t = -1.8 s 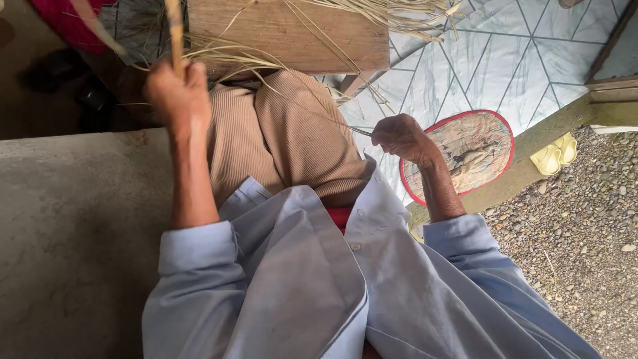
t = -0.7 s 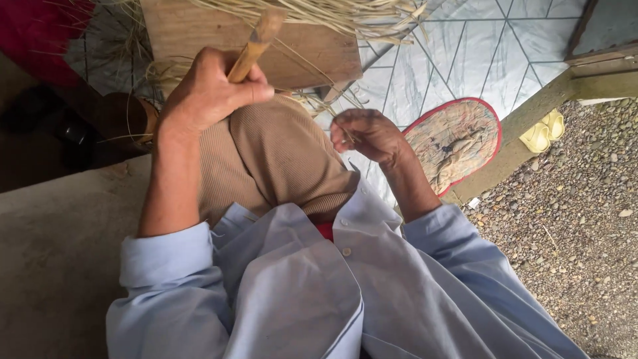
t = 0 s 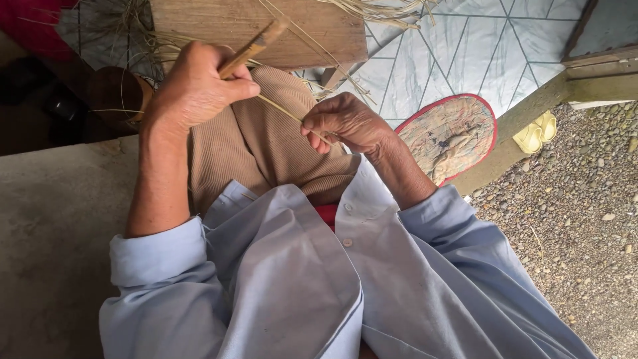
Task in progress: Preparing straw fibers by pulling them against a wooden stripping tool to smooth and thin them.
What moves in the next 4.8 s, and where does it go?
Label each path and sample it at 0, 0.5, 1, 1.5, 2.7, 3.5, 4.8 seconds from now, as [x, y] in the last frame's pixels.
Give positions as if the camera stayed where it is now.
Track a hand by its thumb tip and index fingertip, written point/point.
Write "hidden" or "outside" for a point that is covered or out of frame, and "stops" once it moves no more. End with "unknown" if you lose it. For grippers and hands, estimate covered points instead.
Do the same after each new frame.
flat wooden stripping tool: [235, 64] [263, 91] [330, 95] [289, 58] [280, 100] [342, 117] [238, 66]
small bunch of straw fibers: [279, 108] [291, 117] [256, 104] [325, 125] [321, 124] [268, 106] [299, 117]
left hand: [256, 88]/[249, 90] [289, 66]/[267, 94] [346, 104]/[324, 116] [307, 64]/[290, 80] [299, 76]/[285, 86] [365, 125]/[372, 78] [254, 50]/[235, 54]
right hand: [304, 125]/[304, 132] [322, 128]/[318, 136] [330, 129]/[333, 143] [382, 168]/[377, 180] [340, 137]/[335, 150] [345, 148]/[350, 158] [344, 159]/[340, 168]

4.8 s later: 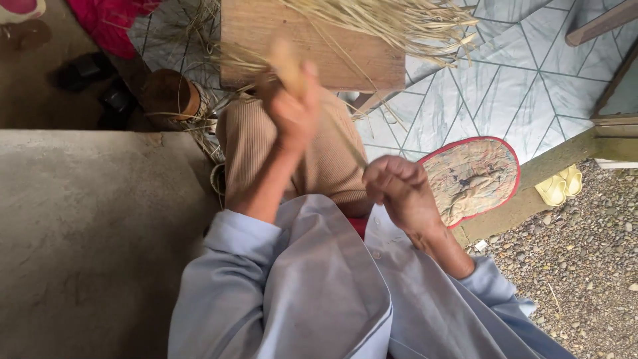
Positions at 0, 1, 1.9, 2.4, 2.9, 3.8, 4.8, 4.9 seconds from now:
flat wooden stripping tool: [291, 78] [280, 47] [309, 106] [292, 108] [292, 95] [242, 28] [338, 86] [369, 112]
small bunch of straw fibers: [339, 130] [332, 135] [340, 98] [312, 93] [332, 118] [323, 151] [345, 129] [271, 122]
left hand: [308, 65]/[290, 67] [303, 53]/[286, 65] [351, 113]/[337, 118] [335, 104]/[322, 115] [324, 104]/[313, 89] [265, 7]/[268, 36] [351, 79]/[339, 92] [374, 105]/[352, 115]
right hand: [376, 173]/[370, 181] [398, 205]/[395, 216] [330, 153]/[333, 121] [325, 126]/[323, 131] [352, 130]/[352, 142] [380, 157]/[375, 169] [356, 142]/[355, 151] [356, 140]/[359, 150]

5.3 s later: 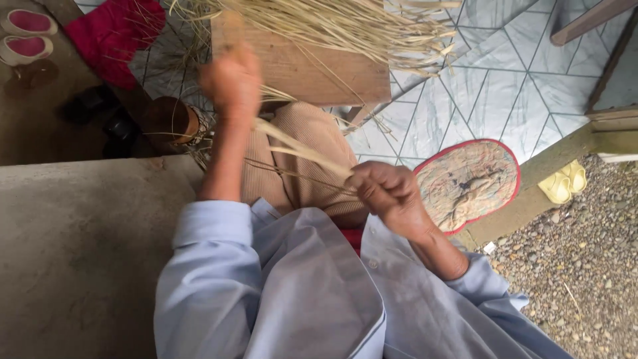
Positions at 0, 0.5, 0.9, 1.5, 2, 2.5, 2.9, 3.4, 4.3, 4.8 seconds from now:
flat wooden stripping tool: [234, 52] [344, 126] [312, 143] [283, 97] [349, 121] [206, 99] [370, 157] [282, 105] [295, 120] [304, 138]
small bunch of straw fibers: [297, 148] [285, 147] [361, 135] [316, 144] [354, 165] [312, 153] [286, 152] [359, 169] [326, 132] [326, 141]
left hand: [248, 51]/[254, 74] [364, 131]/[357, 131] [314, 147]/[298, 158] [309, 110]/[303, 123] [356, 132]/[343, 145] [227, 98]/[218, 116] [368, 168]/[371, 168] [293, 107]/[288, 124] [306, 115]/[307, 124] [333, 148]/[329, 157]
right hand: [353, 170]/[350, 184] [362, 109]/[355, 111] [369, 142]/[363, 140] [348, 159]/[344, 164] [373, 184]/[369, 192] [439, 198]/[437, 190] [366, 179]/[372, 187] [480, 225]/[474, 224] [342, 153]/[341, 155] [336, 155]/[334, 161]

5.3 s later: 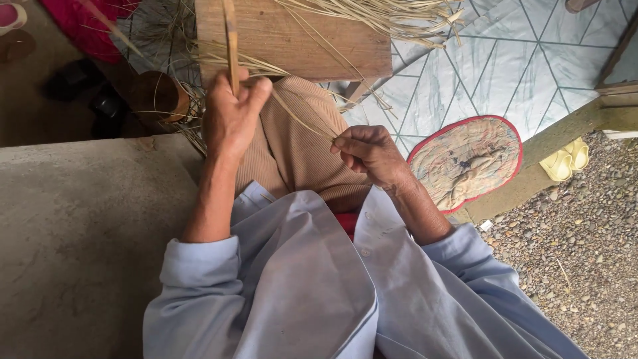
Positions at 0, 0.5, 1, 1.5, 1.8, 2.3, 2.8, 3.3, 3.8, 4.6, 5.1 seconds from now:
flat wooden stripping tool: [233, 72] [354, 120] [346, 91] [269, 62] [214, 49] [355, 168] [225, 52] [357, 116] [343, 90] [371, 126] [349, 85]
small bunch of straw fibers: [289, 112] [282, 110] [351, 140] [328, 132] [303, 124] [288, 117] [299, 116] [287, 109] [348, 142] [308, 114] [353, 145]
left hand: [261, 80]/[253, 83] [369, 129]/[346, 137] [356, 98]/[337, 111] [280, 66]/[270, 83] [230, 46]/[218, 68] [374, 150]/[367, 143] [239, 39]/[232, 52] [351, 121]/[338, 134] [351, 102]/[334, 110] [371, 123]/[359, 142] [360, 97]/[346, 110]
right hand: [337, 141]/[334, 150] [344, 148]/[346, 162] [361, 152]/[359, 161] [397, 175]/[391, 182] [398, 173]/[392, 179] [368, 144]/[363, 147] [364, 171]/[360, 183] [355, 164]/[355, 174] [364, 163]/[362, 175] [370, 172]/[373, 183] [378, 177]/[375, 190]

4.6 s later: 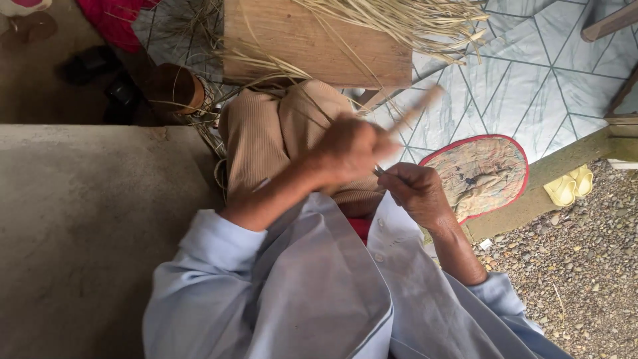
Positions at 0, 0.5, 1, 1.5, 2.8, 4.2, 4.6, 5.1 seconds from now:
flat wooden stripping tool: [389, 133] [368, 91] [343, 83] [381, 119] [299, 38] [234, 34] [303, 50] [349, 92]
small bunch of straw fibers: [327, 117] [369, 150] [356, 135] [303, 113] [345, 133] [328, 134] [336, 134] [353, 152]
left hand: [390, 129]/[375, 148] [378, 104]/[363, 116] [351, 89]/[338, 104] [385, 123]/[365, 135] [308, 37]/[291, 56] [247, 17]/[248, 43] [311, 51]/[303, 68] [361, 105]/[344, 114]
right hand: [382, 179]/[384, 190] [392, 183]/[388, 196] [416, 154]/[431, 127] [359, 147]/[361, 158] [411, 202]/[407, 218] [385, 200]/[386, 219] [375, 185]/[376, 198] [375, 180]/[378, 196]

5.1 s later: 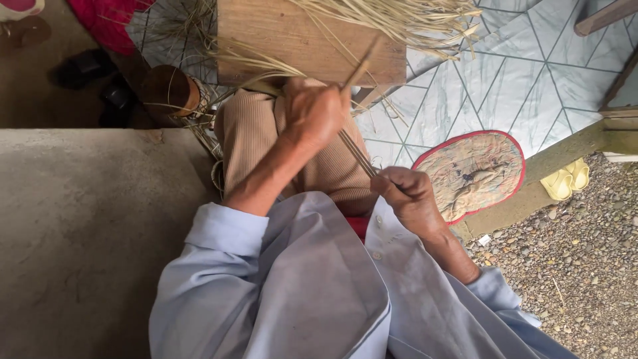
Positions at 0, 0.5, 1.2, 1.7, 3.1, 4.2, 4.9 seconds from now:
flat wooden stripping tool: [346, 88] [261, 33] [378, 168] [311, 75] [270, 39] [209, 37] [252, 80]
small bunch of straw fibers: [351, 148] [329, 130] [330, 111] [353, 138] [340, 137] [344, 122] [330, 115]
left hand: [358, 101]/[341, 110] [271, 29]/[261, 48] [396, 165]/[396, 151] [323, 68]/[320, 87] [281, 42]/[267, 58] [223, 32]/[230, 55] [282, 67]/[283, 82]
right hand: [373, 176]/[376, 192] [406, 203]/[402, 221] [403, 163]/[398, 172] [386, 177]/[383, 194] [427, 205]/[419, 221] [466, 198]/[459, 209] [371, 148]/[366, 157]

